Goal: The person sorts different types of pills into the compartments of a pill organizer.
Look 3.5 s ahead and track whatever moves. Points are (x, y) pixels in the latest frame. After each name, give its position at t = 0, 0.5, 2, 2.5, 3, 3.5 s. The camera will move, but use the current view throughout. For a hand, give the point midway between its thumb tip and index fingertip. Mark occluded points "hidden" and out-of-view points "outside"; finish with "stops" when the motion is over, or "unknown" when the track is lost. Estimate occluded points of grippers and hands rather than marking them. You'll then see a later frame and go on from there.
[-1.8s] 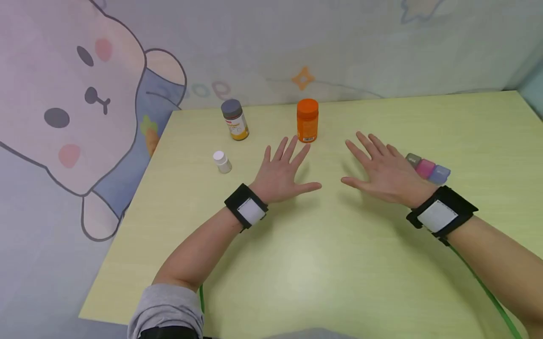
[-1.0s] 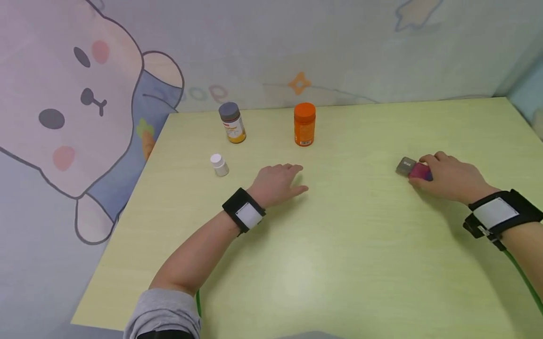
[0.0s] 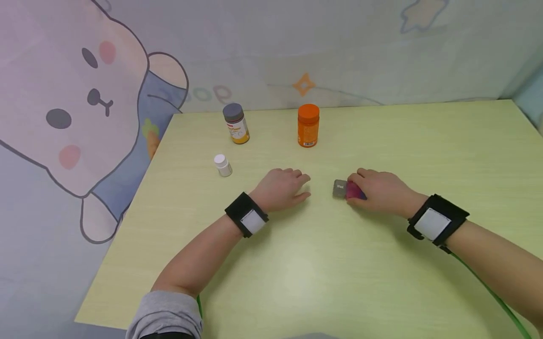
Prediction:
three-compartment pill organizer (grey, pink, blue): (352, 190) (329, 197) stops
left hand: (312, 187) (318, 192) (332, 202) (332, 201) (297, 165) (236, 160)
right hand: (351, 192) (329, 198) (344, 191) (342, 178) (355, 178) (362, 181)

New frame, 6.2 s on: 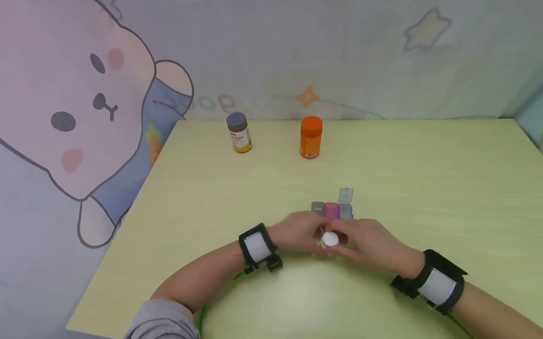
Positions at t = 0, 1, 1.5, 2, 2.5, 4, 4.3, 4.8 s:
white bottle cap: (330, 239) (332, 241) (333, 242) (332, 240) (332, 242) (331, 242) (332, 238) (368, 225)
right hand: (330, 236) (331, 241) (335, 234) (337, 236) (328, 241) (332, 237) (332, 233) (366, 222)

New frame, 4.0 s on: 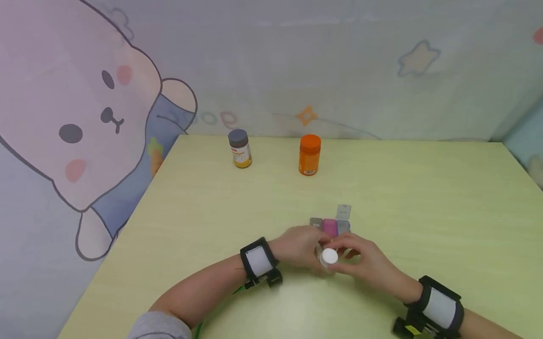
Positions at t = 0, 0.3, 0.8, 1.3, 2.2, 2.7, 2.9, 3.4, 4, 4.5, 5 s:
small white pill bottle: (328, 261) (328, 259) (328, 260) (328, 261) (327, 258) (325, 261) (326, 261) (334, 251) (363, 221) (355, 223) (353, 222)
white bottle cap: (330, 256) (331, 252) (367, 239) (389, 232) (389, 235) stops
left hand: (333, 256) (331, 256) (329, 257) (330, 258) (329, 255) (325, 219) (329, 220) (331, 224) stops
right hand: (331, 252) (331, 247) (364, 237) (382, 232) (381, 230) (334, 249) (327, 251) (333, 243) (359, 219) (353, 220) (354, 219)

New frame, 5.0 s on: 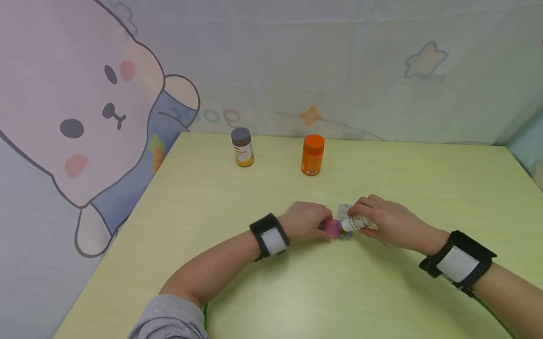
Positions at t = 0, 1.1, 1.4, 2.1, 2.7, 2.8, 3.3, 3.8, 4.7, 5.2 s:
small white pill bottle: (356, 223) (339, 266) stops
white bottle cap: (392, 240) (392, 240) (392, 240) (392, 240) (391, 240) (391, 240) (365, 238) (344, 258) (340, 263) (339, 263)
left hand: (332, 227) (331, 226) (333, 225) (342, 245) (343, 263) stops
right hand: (357, 221) (337, 258) (336, 261) (381, 231) (384, 238) (384, 238) (360, 235) (347, 255) (341, 259) (336, 257)

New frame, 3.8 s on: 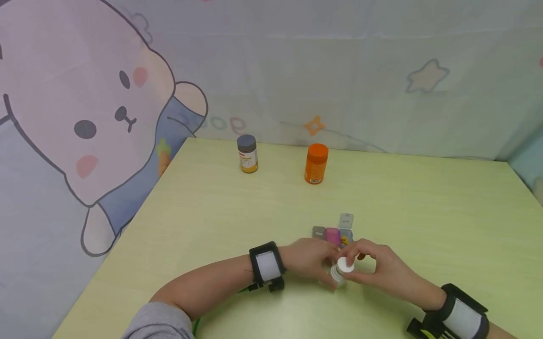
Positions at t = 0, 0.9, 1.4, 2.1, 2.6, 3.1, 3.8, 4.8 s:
right hand: (349, 262) (342, 266) (338, 264) (345, 265) stops

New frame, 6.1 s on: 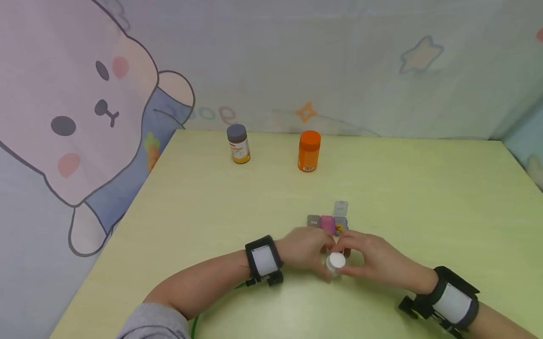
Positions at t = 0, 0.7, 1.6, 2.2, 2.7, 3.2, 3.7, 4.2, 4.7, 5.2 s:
small white pill bottle: (334, 266) (343, 263) (408, 196) (410, 191) stops
white bottle cap: (337, 260) (347, 257) (414, 188) stops
left hand: (335, 262) (334, 251) (317, 224) (327, 215) (327, 222) (327, 223) (322, 222) (321, 225) (321, 225) (315, 203)
right hand: (337, 258) (347, 252) (405, 189) (358, 198) (347, 220) (348, 234) (326, 222) (325, 222) (331, 203) (340, 201)

